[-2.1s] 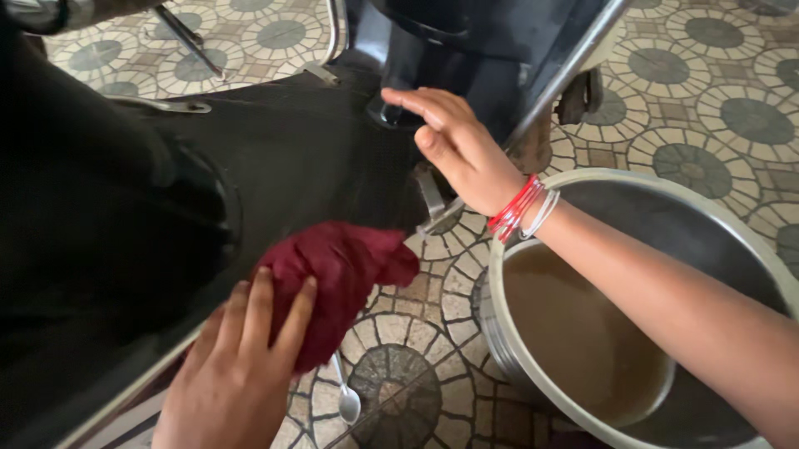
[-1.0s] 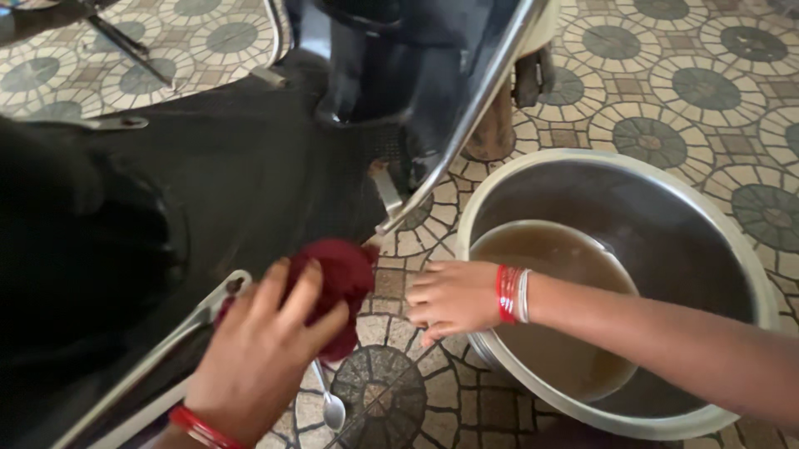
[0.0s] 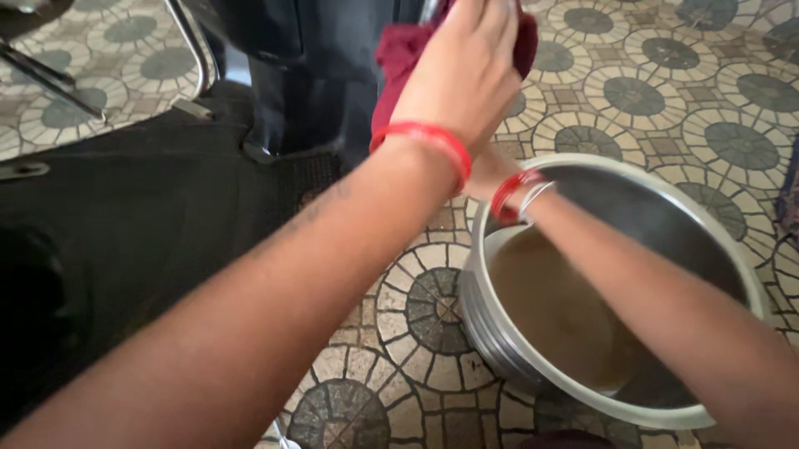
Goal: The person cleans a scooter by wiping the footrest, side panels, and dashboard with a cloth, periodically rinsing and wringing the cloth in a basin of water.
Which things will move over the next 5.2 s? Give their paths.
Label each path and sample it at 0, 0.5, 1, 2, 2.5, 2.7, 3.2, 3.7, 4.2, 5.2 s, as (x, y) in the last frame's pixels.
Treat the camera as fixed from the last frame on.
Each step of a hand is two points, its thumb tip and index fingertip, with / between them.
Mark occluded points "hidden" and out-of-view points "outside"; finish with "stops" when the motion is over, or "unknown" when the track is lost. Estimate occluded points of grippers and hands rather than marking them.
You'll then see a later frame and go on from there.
maroon cloth: (409, 60) (360, 260) (446, 196) (467, 145) (470, 105) (469, 106) (461, 148) (469, 160) (469, 160) outside
left hand: (483, 85)/(477, 52) (370, 276)/(373, 257) (410, 243)/(438, 205) (428, 221)/(435, 154) (422, 217)/(430, 153) (419, 213)/(428, 152) (412, 209)/(427, 156) (419, 209)/(434, 154) (411, 206)/(426, 160) outside
right hand: (434, 168)/(440, 148) (409, 244)/(395, 233) (472, 153)/(445, 155) (500, 47)/(479, 36) (440, 137)/(448, 95) (449, 128)/(450, 109) outside (481, 28)/(488, 3) (505, 104)/(490, 106) (275, 353)/(229, 326)

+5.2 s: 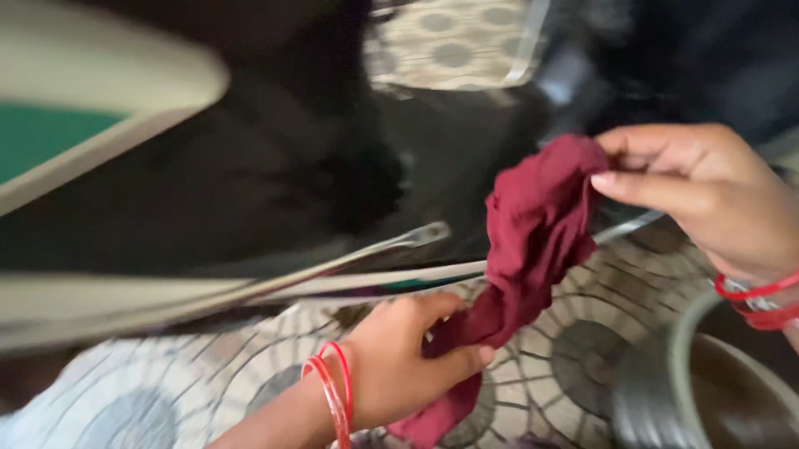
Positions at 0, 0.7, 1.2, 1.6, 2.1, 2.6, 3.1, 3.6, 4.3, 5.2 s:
maroon cloth: (524, 256) (173, 319) outside outside outside (127, 129) outside outside (302, 160) (152, 213)
left hand: (495, 362)/(474, 331) (166, 375)/(148, 311) outside outside outside (95, 66)/(64, 31) outside outside (331, 161)/(349, 104) (125, 237)/(131, 178)
right hand: (599, 181)/(564, 165) (236, 362)/(220, 333) (52, 432)/outside outside outside (219, 186)/(255, 165) outside outside (339, 212)/(347, 182) (173, 280)/(181, 228)

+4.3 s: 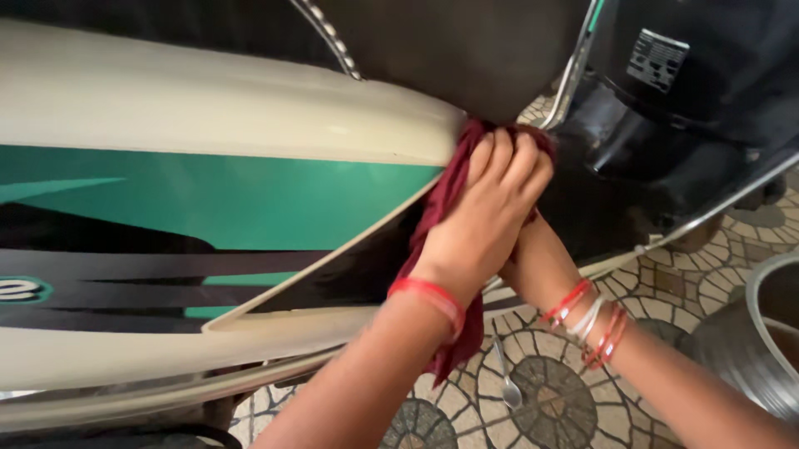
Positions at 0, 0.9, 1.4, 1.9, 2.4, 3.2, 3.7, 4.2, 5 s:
maroon cloth: (452, 206) (349, 300) (489, 241) (503, 250) (406, 344) (588, 285) (505, 346) (570, 305) (542, 336)
left hand: (512, 201)/(536, 143) (337, 333)/(340, 269) (557, 226)/(574, 189) (567, 249)/(581, 209) (413, 405)/(448, 376) (621, 301)/(650, 272) (475, 400)/(522, 354) (574, 328)/(615, 291) (528, 398)/(573, 344)
right hand: (488, 248)/(486, 216) (380, 364)/(370, 307) (530, 261)/(524, 236) (547, 267)/(541, 235) (416, 406)/(398, 353) (595, 327)/(620, 286) (486, 411)/(498, 339) (565, 338)/(586, 291) (509, 383)/(515, 341)

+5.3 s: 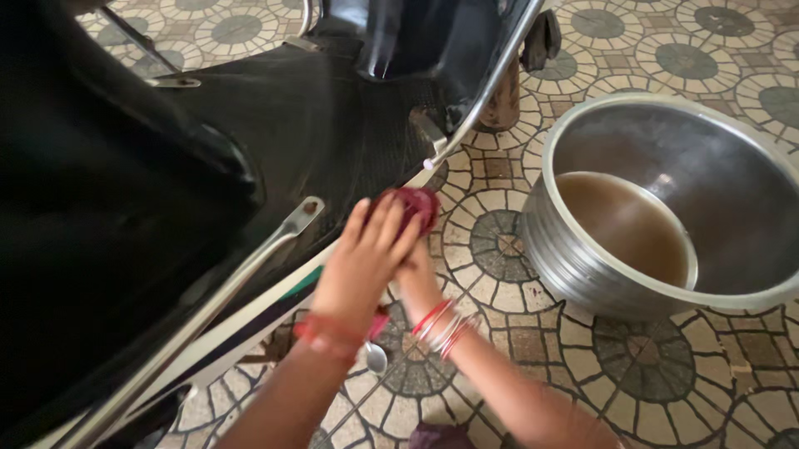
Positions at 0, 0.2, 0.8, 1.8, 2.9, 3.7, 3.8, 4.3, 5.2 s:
maroon cloth: (409, 218) (437, 203) (309, 306) (195, 399) outside outside hidden hidden hidden
left hand: (375, 274)/(414, 216) (430, 225)/(450, 182) (279, 368)/(296, 301) outside/(133, 411) unknown
right hand: (391, 249)/(401, 210) (424, 220)/(429, 190) (288, 366)/(285, 302) (237, 445)/(194, 399) outside unknown

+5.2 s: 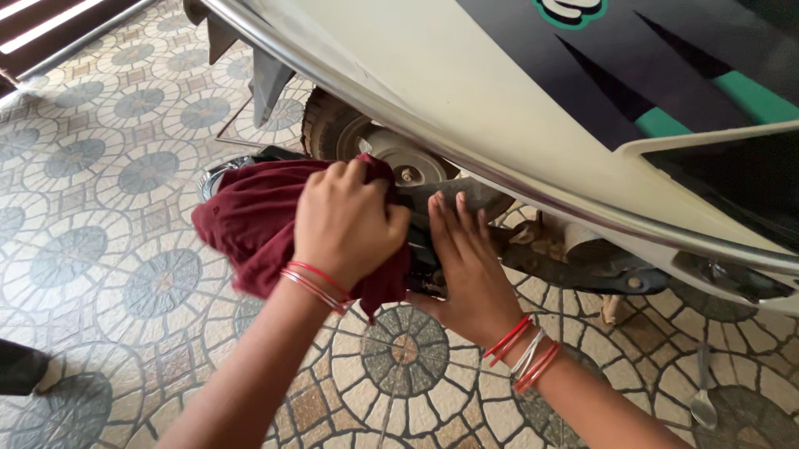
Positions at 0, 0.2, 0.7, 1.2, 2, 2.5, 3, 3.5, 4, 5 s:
maroon cloth: (272, 224) (313, 246) (308, 242) (273, 244) (295, 232) (361, 260) (384, 253) (439, 246) (411, 278) (438, 303)
left hand: (391, 196)/(364, 197) (338, 169)/(310, 185) (324, 234)/(298, 202) (198, 166)/(182, 149) (285, 137)/(280, 139) (421, 247)/(399, 226) (492, 180)/(482, 164) (426, 195)/(413, 169) (492, 205)/(500, 184) (460, 270)/(454, 253)
right hand: (405, 299)/(436, 197) (405, 304)/(432, 198) (406, 302)/(437, 200) (415, 301)/(433, 200) (430, 308)/(444, 204) (481, 297)/(443, 211) (486, 282)/(516, 205) (412, 343)/(431, 248) (447, 316)/(489, 243) (471, 298)/(450, 240)

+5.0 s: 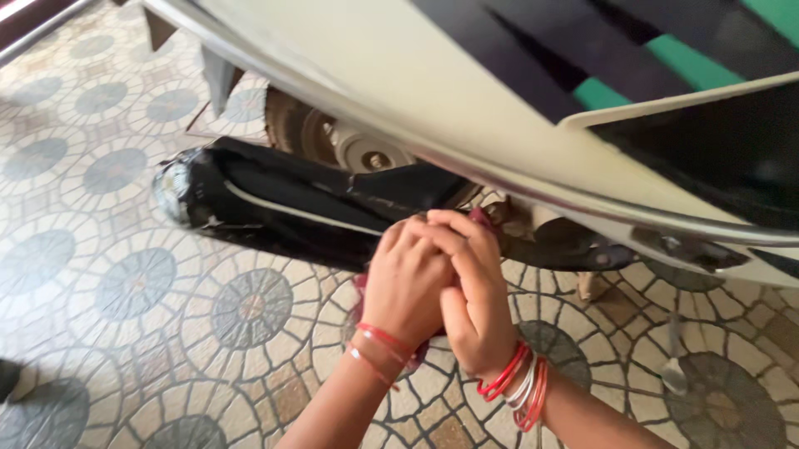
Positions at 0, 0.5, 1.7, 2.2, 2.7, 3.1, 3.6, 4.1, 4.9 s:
maroon cloth: (418, 293) (233, 222) (276, 225) (385, 224) (400, 249) (447, 263) (423, 277) (408, 273) (393, 267)
left hand: (440, 258)/(433, 240) (168, 175)/(183, 159) (269, 238)/(199, 246) (371, 184)/(363, 166) (446, 236)/(447, 192) (421, 226)/(441, 197) (446, 162)/(443, 150) (429, 165)/(425, 155) (435, 171)/(433, 161)
right hand: (450, 286)/(424, 229) (385, 297)/(394, 227) (389, 297)/(391, 229) (413, 325)/(442, 235) (408, 311)/(404, 280) (456, 304)/(451, 258) (434, 260)/(452, 210) (413, 274)/(432, 224) (408, 277)/(416, 237)

